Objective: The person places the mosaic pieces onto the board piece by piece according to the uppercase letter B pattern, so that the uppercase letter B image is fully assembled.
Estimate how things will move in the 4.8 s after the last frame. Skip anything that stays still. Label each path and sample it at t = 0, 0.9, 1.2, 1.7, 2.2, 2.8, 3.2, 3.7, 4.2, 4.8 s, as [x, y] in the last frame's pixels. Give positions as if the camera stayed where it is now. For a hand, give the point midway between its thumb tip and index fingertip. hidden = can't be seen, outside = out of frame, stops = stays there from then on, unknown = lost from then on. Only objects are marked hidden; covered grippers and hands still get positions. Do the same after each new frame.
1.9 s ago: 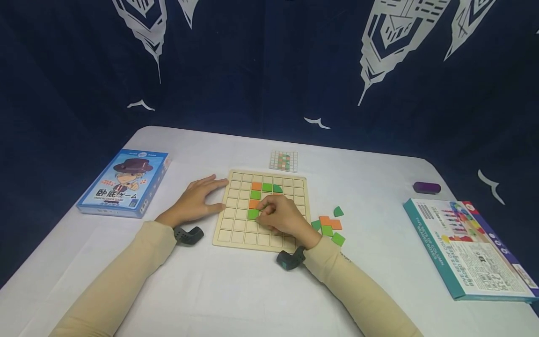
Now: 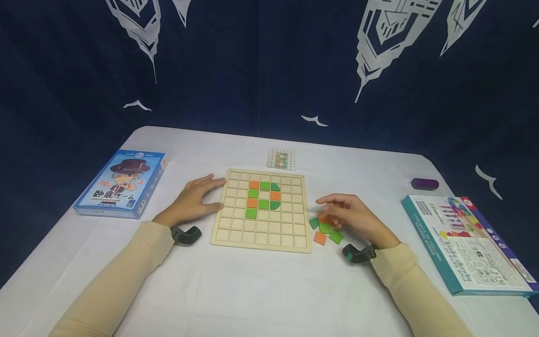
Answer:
orange square tile: [334, 222] [334, 222] [334, 222] [334, 221] [335, 212] [315, 209] [296, 207] [274, 210] [266, 211] [263, 214]
right hand: [325, 207] [342, 216] [344, 223] [345, 223] [346, 215] [325, 212] [305, 212] [283, 213] [275, 213] [272, 216]

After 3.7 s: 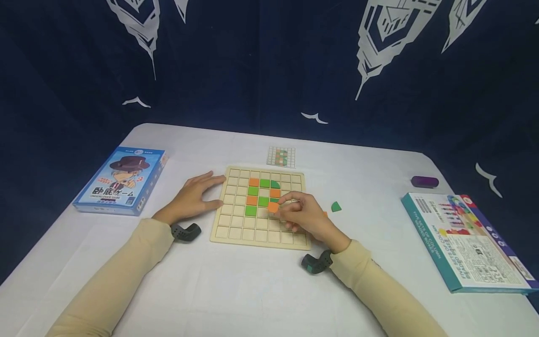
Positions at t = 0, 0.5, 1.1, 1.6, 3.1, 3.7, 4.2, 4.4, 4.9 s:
orange square tile: [274, 208] [266, 209] stops
right hand: [282, 211] [275, 211] [272, 214] [272, 213] [349, 189] [348, 197] [343, 206] stops

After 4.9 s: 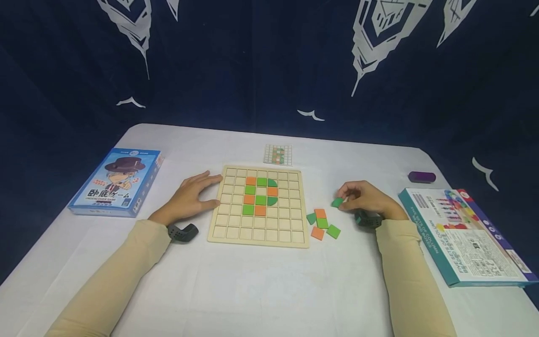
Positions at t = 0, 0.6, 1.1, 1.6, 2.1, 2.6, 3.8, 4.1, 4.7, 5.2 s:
dark green quarter-circle tile: [337, 202] [339, 194] [326, 193] [306, 194] [290, 195] [278, 205] [271, 212] stops
right hand: [344, 205] [343, 194] [333, 194] [314, 194] [300, 195] [286, 203] [280, 211] [280, 211] [294, 203] [321, 207]

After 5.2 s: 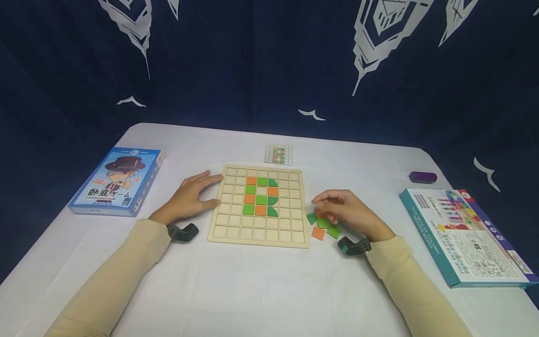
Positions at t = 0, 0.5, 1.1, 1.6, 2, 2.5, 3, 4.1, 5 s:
orange square tile: [320, 213] [320, 213] [321, 210] [321, 209] [321, 206] [314, 203] [291, 209] [258, 216] [248, 221]
right hand: [321, 207] [329, 207] [329, 209] [330, 210] [330, 209] [322, 206] [298, 212] [266, 218] [257, 223]

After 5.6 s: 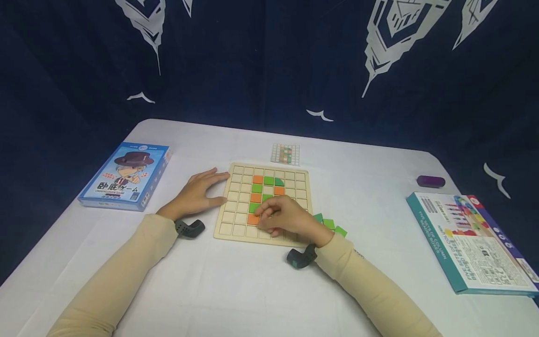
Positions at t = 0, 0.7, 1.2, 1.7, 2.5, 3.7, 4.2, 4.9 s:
light green square tile: [328, 224] [328, 224] [328, 224] [328, 224] [331, 215] [331, 209] [314, 209] [290, 212]
right hand: [263, 222] [300, 212] [325, 214] [332, 215] [339, 213] [339, 212] [323, 213] [300, 214]

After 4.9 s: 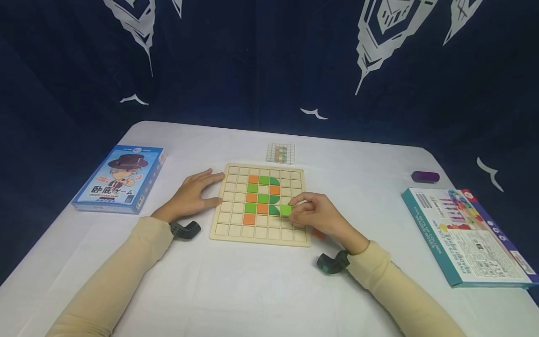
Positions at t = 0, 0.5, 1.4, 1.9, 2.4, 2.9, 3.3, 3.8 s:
light green square tile: [286, 211] [267, 215] [250, 230] stops
right hand: [296, 213] [277, 217] [261, 233] [258, 234] [260, 232] [286, 220] [311, 219] [324, 221]

